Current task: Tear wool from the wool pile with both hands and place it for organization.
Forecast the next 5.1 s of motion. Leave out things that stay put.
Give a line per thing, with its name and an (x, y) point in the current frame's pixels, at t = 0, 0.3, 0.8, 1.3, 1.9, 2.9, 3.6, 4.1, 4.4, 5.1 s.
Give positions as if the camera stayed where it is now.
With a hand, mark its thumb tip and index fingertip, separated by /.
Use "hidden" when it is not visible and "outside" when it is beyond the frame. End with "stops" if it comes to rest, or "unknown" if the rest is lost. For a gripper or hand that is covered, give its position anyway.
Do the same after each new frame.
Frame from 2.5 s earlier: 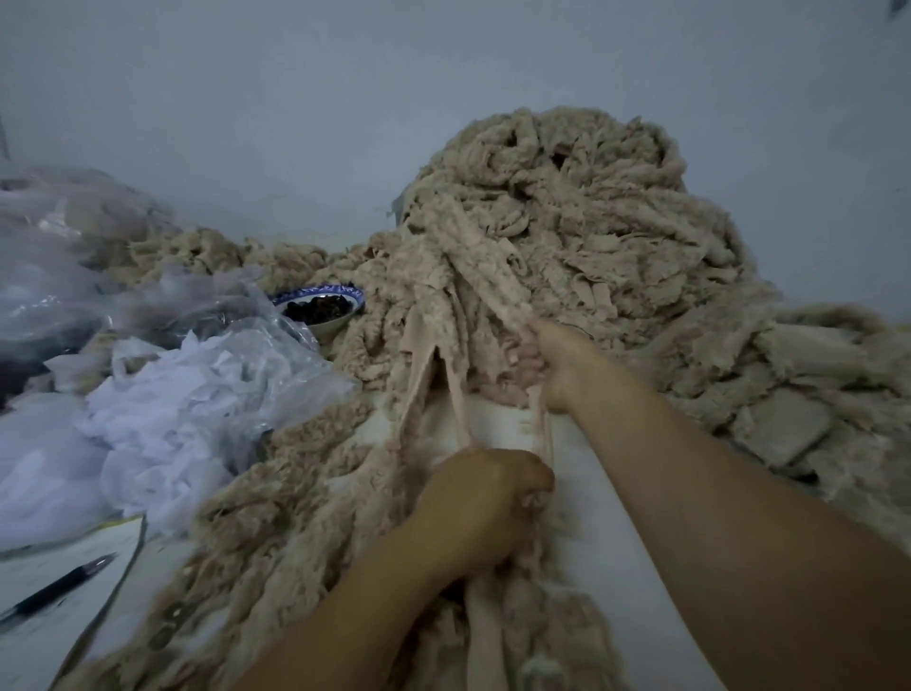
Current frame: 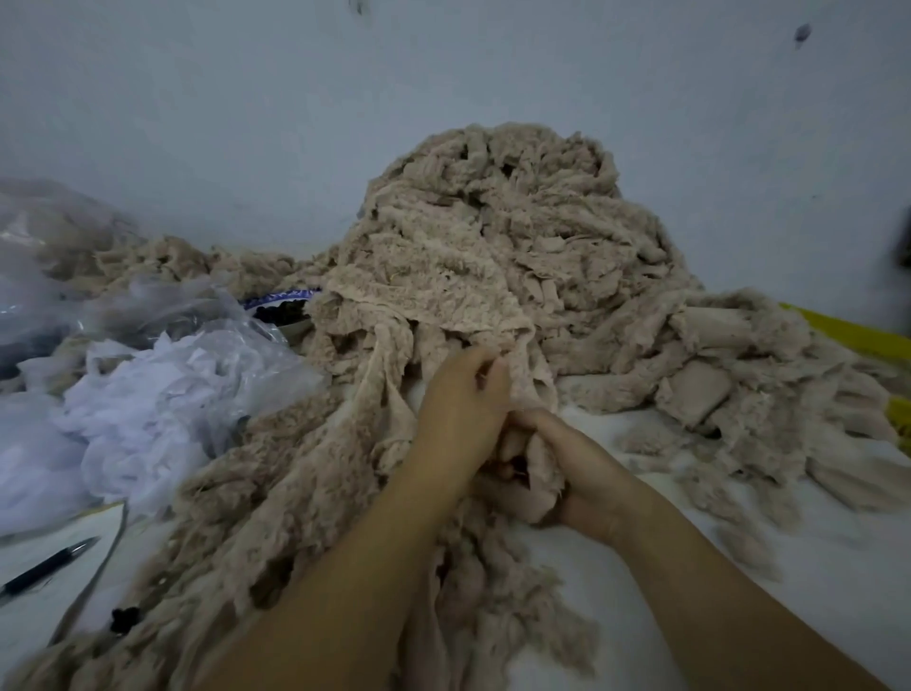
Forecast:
long beige wool fleece piece: (491, 335) (490, 375) (474, 389) (472, 377) (482, 383) (467, 389) (476, 362) (464, 362) (505, 361) (507, 345)
left hand: (501, 368)/(512, 393) (453, 414)/(462, 416) (397, 378)/(400, 364) (440, 391)/(455, 393) (424, 424)/(442, 419) (411, 369)/(440, 375) (557, 501)/(521, 530) (421, 337)/(456, 366) (617, 464)/(591, 510) (374, 366)/(390, 392)
right hand: (500, 412)/(496, 451) (509, 400)/(512, 452) (566, 380)/(535, 401) (492, 433)/(492, 410) (594, 375)/(590, 353) (495, 414)/(527, 480) (517, 395)/(497, 412) (468, 439)/(469, 491) unknown

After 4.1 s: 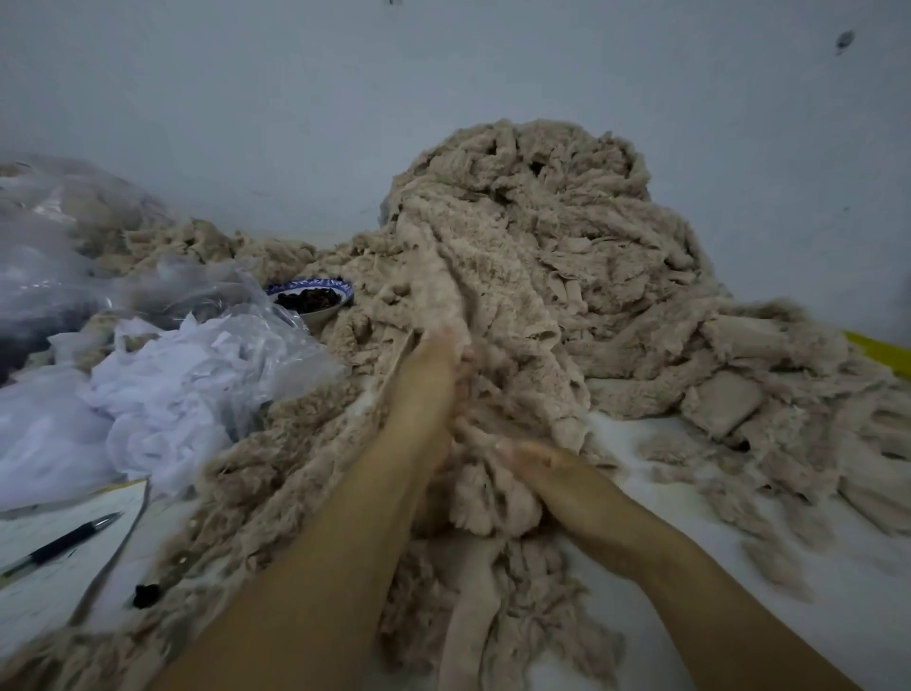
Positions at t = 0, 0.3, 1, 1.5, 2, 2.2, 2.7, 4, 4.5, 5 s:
long beige wool fleece piece: (491, 356) (532, 357) (533, 342) (519, 337) (522, 328) (519, 333) (510, 342) (494, 329) (483, 310) (481, 349)
left hand: (447, 329)/(482, 360) (644, 467)/(613, 512) (399, 356)/(416, 382) (350, 367)/(359, 379) (554, 413)/(541, 425) (555, 439)/(550, 457) (470, 364)/(476, 382) (454, 334)/(489, 366) (546, 359)/(506, 416) (423, 331)/(438, 422)

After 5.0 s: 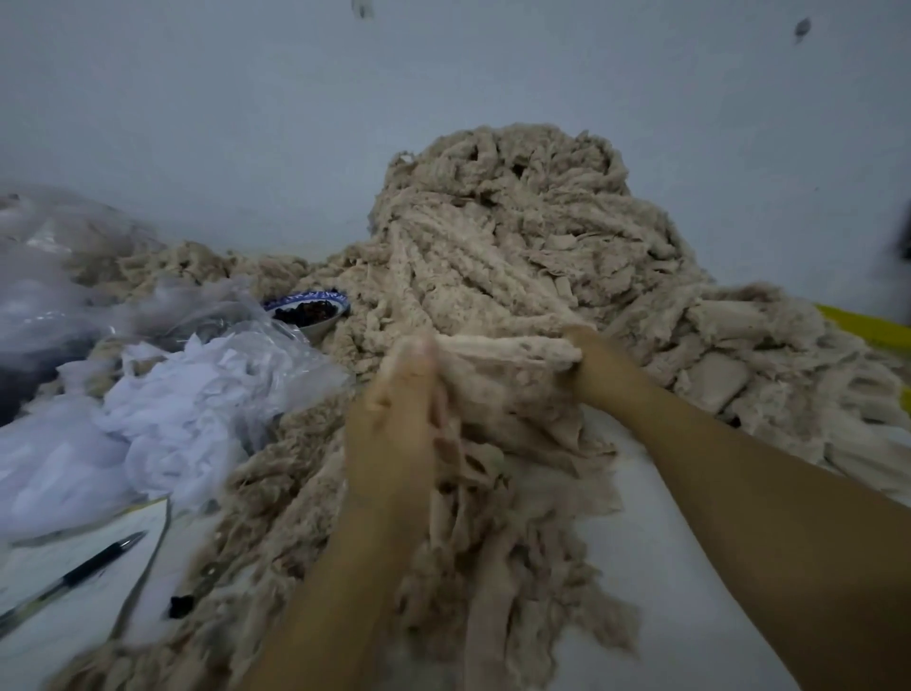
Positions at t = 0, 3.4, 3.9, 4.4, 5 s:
long beige wool fleece piece: (484, 349) (470, 345) (430, 366) (472, 370) (477, 356)
left hand: (435, 335)/(454, 418) (485, 413)/(492, 461) (514, 449)/(483, 483) (374, 385)/(372, 364) (524, 430)/(512, 428)
right hand: (559, 358)/(559, 365) (614, 378)/(611, 377) (458, 394)/(448, 374) (588, 393)/(577, 402) (541, 311)/(519, 325)

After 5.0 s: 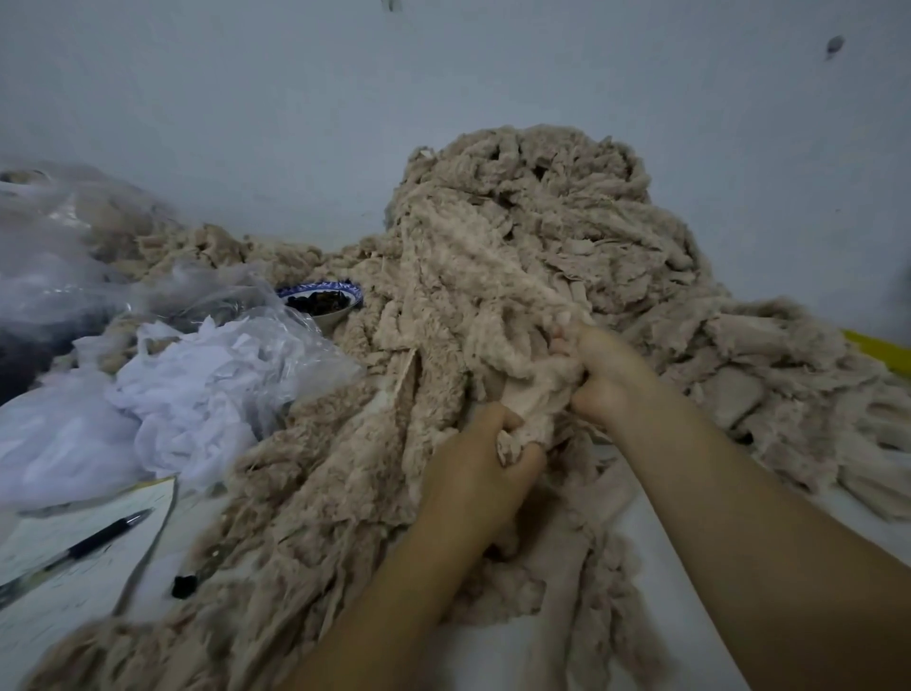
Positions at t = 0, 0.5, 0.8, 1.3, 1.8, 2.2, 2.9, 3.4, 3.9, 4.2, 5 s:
long beige wool fleece piece: (491, 356) (500, 365) (499, 358) (499, 346) (509, 346) (508, 373) (517, 381) (521, 381) (496, 381) (517, 378) (507, 373)
left hand: (536, 434)/(524, 432) (496, 391)/(482, 434) (531, 417)/(529, 448) (557, 455)/(519, 502) (532, 354)/(542, 383) (499, 364)/(528, 362) (490, 339)/(517, 355) (529, 347)/(547, 368) (408, 329)/(414, 309) (514, 346)/(535, 353) (490, 351)/(490, 366)
right hand: (557, 315)/(535, 328) (588, 357)/(584, 373) (490, 371)/(456, 422) (536, 346)/(496, 337) (527, 350)/(503, 360) (540, 365)/(521, 363) (557, 374)/(540, 391) (547, 374)/(546, 386) (568, 369)/(574, 388) (573, 368)/(554, 362) (524, 390)/(531, 417)

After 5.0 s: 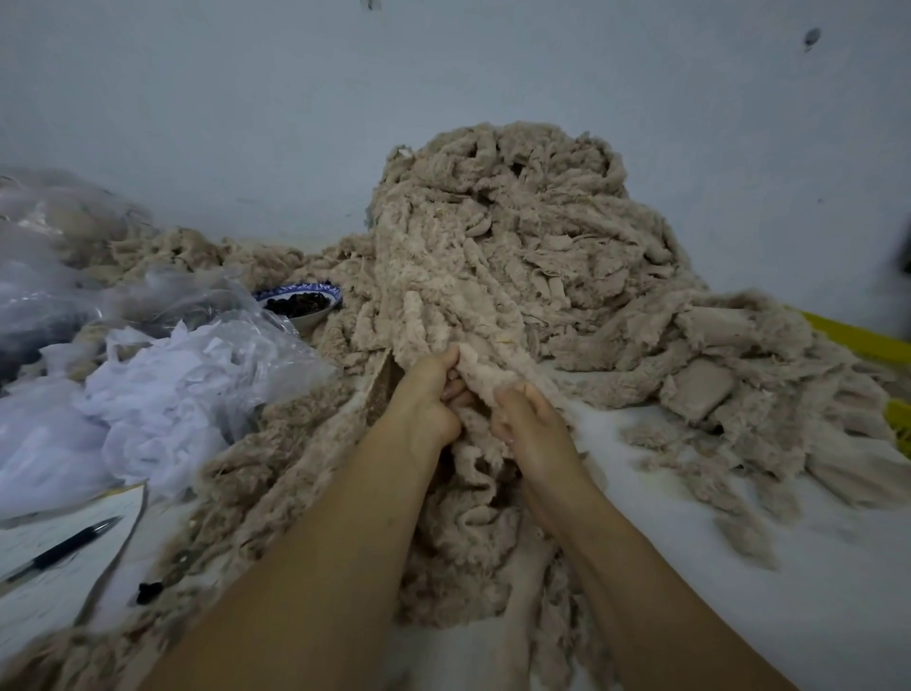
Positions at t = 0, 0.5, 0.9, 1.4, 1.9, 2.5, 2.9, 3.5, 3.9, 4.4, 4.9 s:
long beige wool fleece piece: (477, 370) (470, 379) (475, 370) (475, 369) (474, 386) (492, 387) (497, 359) (467, 369) (487, 377) (498, 386) (465, 384)
left hand: (462, 349)/(460, 364) (398, 317)/(403, 327) (409, 333)/(411, 360) (472, 340)/(489, 353) (363, 315)/(405, 337) (498, 360)/(501, 360) (536, 371)/(551, 397) (401, 325)/(421, 352) (475, 333)/(488, 343) (463, 349)/(484, 364) (415, 341)/(433, 334)
right hand: (493, 387)/(498, 414) (542, 375)/(551, 398) (556, 385)/(567, 389) (480, 400)/(460, 414) (548, 366)/(527, 378) (562, 360)/(512, 395) (557, 359)/(527, 394) (567, 357)/(508, 404) (498, 398)/(468, 449) (538, 365)/(503, 380) (499, 393)/(497, 395)

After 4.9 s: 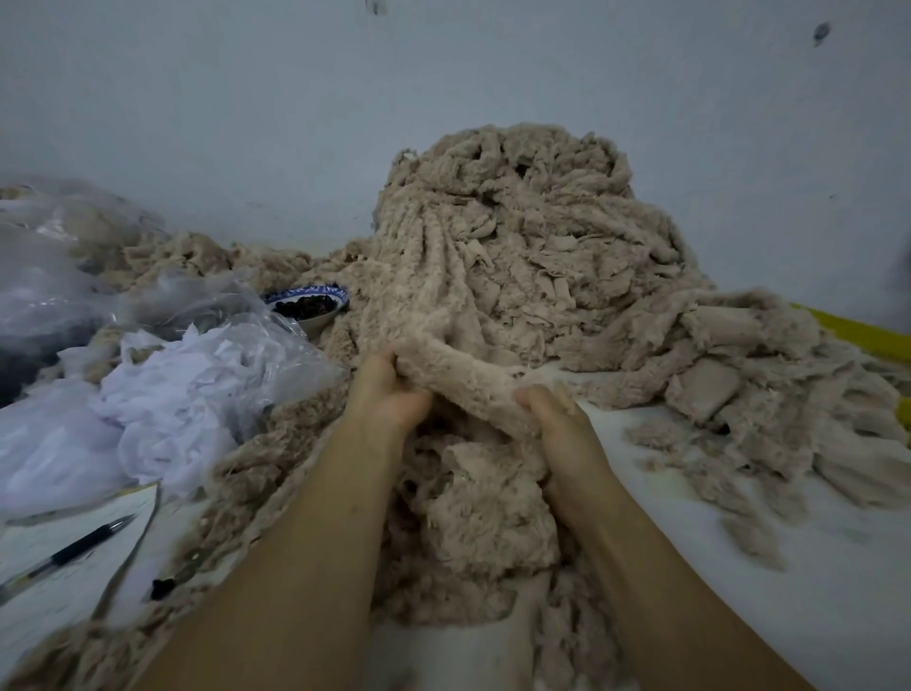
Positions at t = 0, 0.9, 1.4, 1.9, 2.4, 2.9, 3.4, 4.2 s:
left hand: (420, 343)/(437, 335) (380, 358)/(385, 359) (425, 301)/(463, 312) (393, 334)/(414, 352) (408, 340)/(433, 359) (425, 333)/(471, 345) (514, 390)/(513, 406) (487, 343)/(497, 358)
right hand: (503, 393)/(501, 395) (540, 371)/(553, 409) (501, 404)/(493, 412) (569, 367)/(518, 379) (612, 360)/(545, 355) (530, 362)/(494, 389) (542, 360)/(508, 382) (490, 388)/(473, 392)

